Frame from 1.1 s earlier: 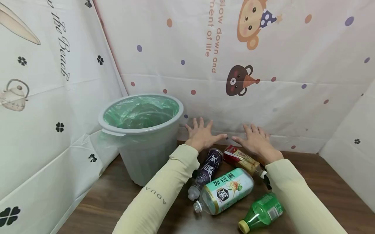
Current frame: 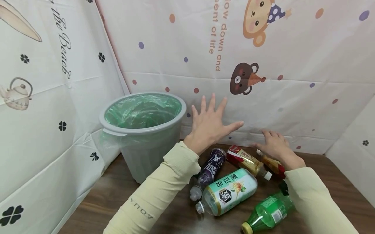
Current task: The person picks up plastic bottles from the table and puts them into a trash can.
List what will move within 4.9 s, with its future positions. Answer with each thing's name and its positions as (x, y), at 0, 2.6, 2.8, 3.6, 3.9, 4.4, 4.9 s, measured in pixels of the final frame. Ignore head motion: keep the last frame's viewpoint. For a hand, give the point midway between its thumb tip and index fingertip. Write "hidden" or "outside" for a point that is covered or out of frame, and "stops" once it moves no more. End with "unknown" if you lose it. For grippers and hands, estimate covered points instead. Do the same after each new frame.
red and gold label plastic bottle: (272, 164) (272, 164) (272, 164) (280, 165) (282, 165) (282, 164) hidden
right hand: (261, 137) (290, 164) (291, 164) (294, 168) (296, 167) (299, 165) unknown

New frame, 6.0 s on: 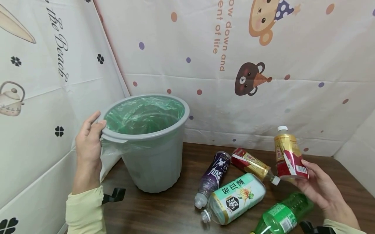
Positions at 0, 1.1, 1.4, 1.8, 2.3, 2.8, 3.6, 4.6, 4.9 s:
red and gold label plastic bottle: (289, 156) (279, 153) (276, 152) (273, 150) (266, 146) (260, 143) (242, 140) (232, 139) (226, 134)
right hand: (302, 163) (289, 158) (286, 156) (285, 155) (278, 150) (271, 146) (253, 140) (243, 139) (236, 134)

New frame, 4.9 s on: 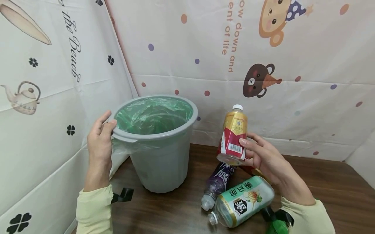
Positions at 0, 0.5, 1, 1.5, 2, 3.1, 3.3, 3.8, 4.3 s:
red and gold label plastic bottle: (234, 136) (227, 133) (220, 130) (215, 127) (209, 122) (195, 112) (193, 110) (184, 108) (177, 106)
right hand: (245, 136) (237, 132) (229, 129) (224, 125) (218, 119) (203, 107) (199, 104) (191, 102) (184, 101)

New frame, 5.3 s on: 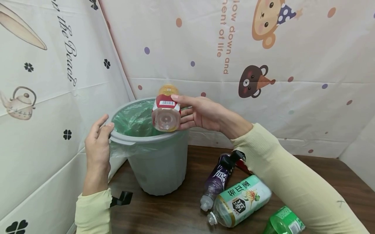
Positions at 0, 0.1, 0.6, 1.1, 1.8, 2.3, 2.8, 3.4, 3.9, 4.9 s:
red and gold label plastic bottle: (167, 109) (167, 109) (166, 110) (156, 115) hidden hidden hidden hidden hidden hidden
right hand: (174, 99) (174, 100) (173, 100) (174, 102) (175, 103) (177, 102) (187, 104) (205, 110) (220, 112) (252, 121)

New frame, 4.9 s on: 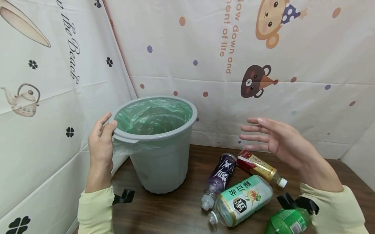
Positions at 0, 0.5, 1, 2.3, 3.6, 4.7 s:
right hand: (255, 121) (264, 125) (267, 127) (261, 134) (257, 158) (256, 161)

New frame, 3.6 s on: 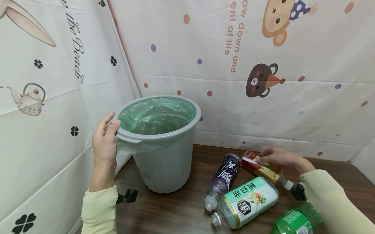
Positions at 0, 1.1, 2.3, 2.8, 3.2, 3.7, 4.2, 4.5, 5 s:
red and gold label plastic bottle: (264, 168) (264, 168) (268, 157) (267, 152) (262, 149) (254, 146) (250, 144) (248, 142) (243, 139)
right hand: (263, 159) (261, 162) (272, 148) (273, 145) (269, 141) (261, 138) (258, 135) (256, 133) (251, 128)

